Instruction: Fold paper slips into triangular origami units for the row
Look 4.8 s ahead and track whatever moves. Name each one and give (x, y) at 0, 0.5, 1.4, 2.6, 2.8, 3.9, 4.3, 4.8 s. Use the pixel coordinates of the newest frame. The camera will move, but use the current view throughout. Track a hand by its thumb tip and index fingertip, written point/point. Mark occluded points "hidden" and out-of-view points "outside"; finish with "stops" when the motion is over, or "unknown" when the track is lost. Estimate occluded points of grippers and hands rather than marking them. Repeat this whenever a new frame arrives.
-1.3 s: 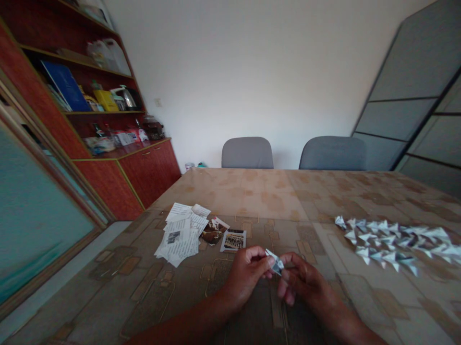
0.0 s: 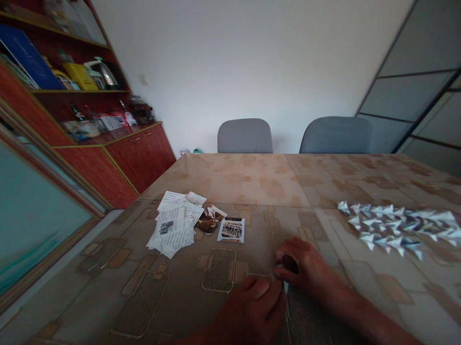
small folded printed paper slip: (286, 287) (286, 289) (283, 277) (282, 279) (282, 279) (278, 266) (280, 268) (278, 271)
left hand: (284, 308)/(286, 299) (286, 306)/(286, 305) (285, 302)/(285, 295) (286, 306)/(283, 304) (286, 305)/(281, 305) (274, 273)/(272, 278) (277, 286)/(275, 285) (274, 289)/(273, 292)
right hand: (281, 270)/(282, 269) (278, 271)/(283, 268) (282, 278)/(287, 267) (283, 271)/(282, 262) (284, 280)/(279, 260) (281, 260)/(288, 268) (289, 251)/(287, 258) (284, 257)/(284, 259)

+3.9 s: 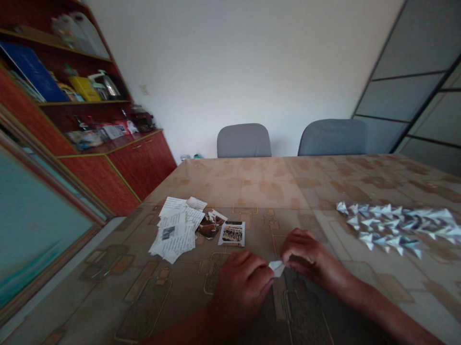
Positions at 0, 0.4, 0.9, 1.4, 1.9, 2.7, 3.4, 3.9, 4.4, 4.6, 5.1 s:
left hand: (273, 275)/(272, 280) (277, 288)/(275, 287) (275, 292)/(274, 295) (275, 295)/(273, 296) (271, 293)/(267, 298) (263, 287)/(268, 287) (269, 293)/(276, 281) (271, 293)/(275, 283) (271, 286)/(268, 292) (270, 289)/(267, 291) (276, 287)/(276, 283)
right hand: (281, 262)/(288, 269) (289, 253)/(286, 260) (284, 260)/(284, 261) (286, 268)/(283, 261) (283, 273)/(278, 268) (284, 269)/(280, 272) (284, 271)/(283, 282) (289, 275)/(283, 280) (281, 272)/(279, 274) (285, 267)/(282, 270) (285, 267)/(282, 269)

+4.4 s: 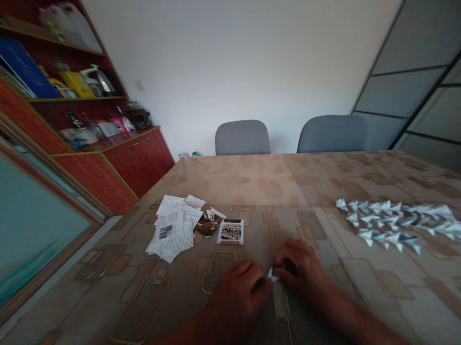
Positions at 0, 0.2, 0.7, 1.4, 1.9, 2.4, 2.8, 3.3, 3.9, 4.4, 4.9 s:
left hand: (271, 284)/(267, 290) (269, 287)/(266, 289) (275, 285)/(275, 281) (268, 287)/(267, 287) (262, 284)/(265, 289) (268, 286)/(265, 290) (269, 286)/(266, 289) (269, 285)/(270, 283) (261, 271)/(264, 279) (264, 274)/(268, 281) (269, 285)/(265, 279)

